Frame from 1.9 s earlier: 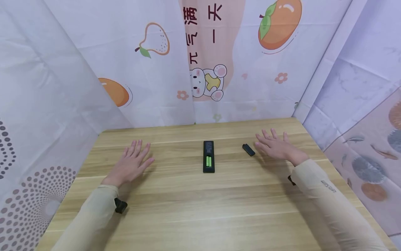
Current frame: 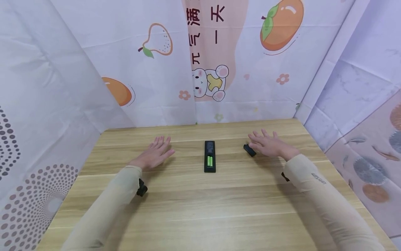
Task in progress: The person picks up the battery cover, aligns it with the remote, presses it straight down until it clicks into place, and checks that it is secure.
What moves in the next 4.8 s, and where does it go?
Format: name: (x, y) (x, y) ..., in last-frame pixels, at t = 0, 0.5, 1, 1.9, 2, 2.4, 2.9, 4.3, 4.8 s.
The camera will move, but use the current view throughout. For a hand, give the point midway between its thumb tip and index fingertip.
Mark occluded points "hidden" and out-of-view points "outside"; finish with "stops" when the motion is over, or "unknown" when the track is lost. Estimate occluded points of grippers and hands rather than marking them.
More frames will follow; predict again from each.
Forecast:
left hand: (168, 144) (174, 140) (181, 139) (194, 143) (196, 144) (203, 145) (206, 146) stops
right hand: (249, 140) (248, 142) (248, 144) (247, 148) (247, 148) (247, 148) (246, 149) (246, 148) (245, 145)

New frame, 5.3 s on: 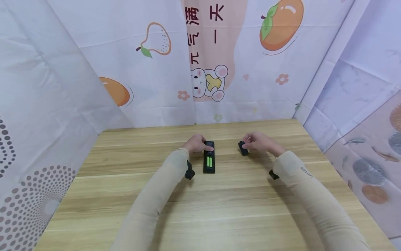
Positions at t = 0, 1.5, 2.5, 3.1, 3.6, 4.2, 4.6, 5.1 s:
black battery cover: (243, 149) (241, 148) (239, 148) (238, 147) (236, 147) (233, 147) (231, 147) (225, 148)
right hand: (243, 145) (242, 146) (241, 146) (240, 146) (238, 145) (235, 145) (233, 144) (227, 146)

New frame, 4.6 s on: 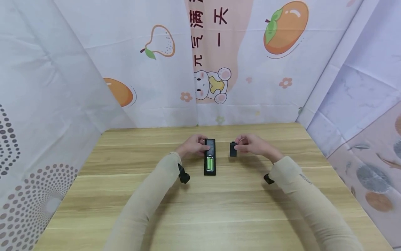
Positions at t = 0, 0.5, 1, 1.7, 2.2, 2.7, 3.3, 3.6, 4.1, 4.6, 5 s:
black battery cover: (233, 149) (227, 150) (224, 153) (220, 152) (215, 156) (215, 158) (214, 160) (213, 160) (213, 163) stops
right hand: (235, 147) (229, 149) (225, 151) (221, 149) (217, 153) (216, 156) (215, 159) (215, 159) (214, 160) stops

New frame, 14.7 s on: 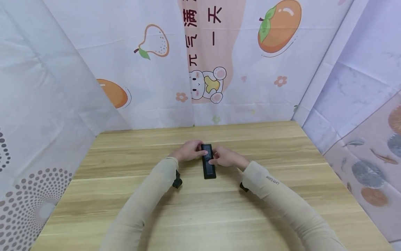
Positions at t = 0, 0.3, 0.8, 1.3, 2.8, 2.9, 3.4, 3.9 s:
right hand: (208, 160) (209, 160) (209, 161) (208, 161) (212, 162) (212, 163) (212, 163) (224, 152)

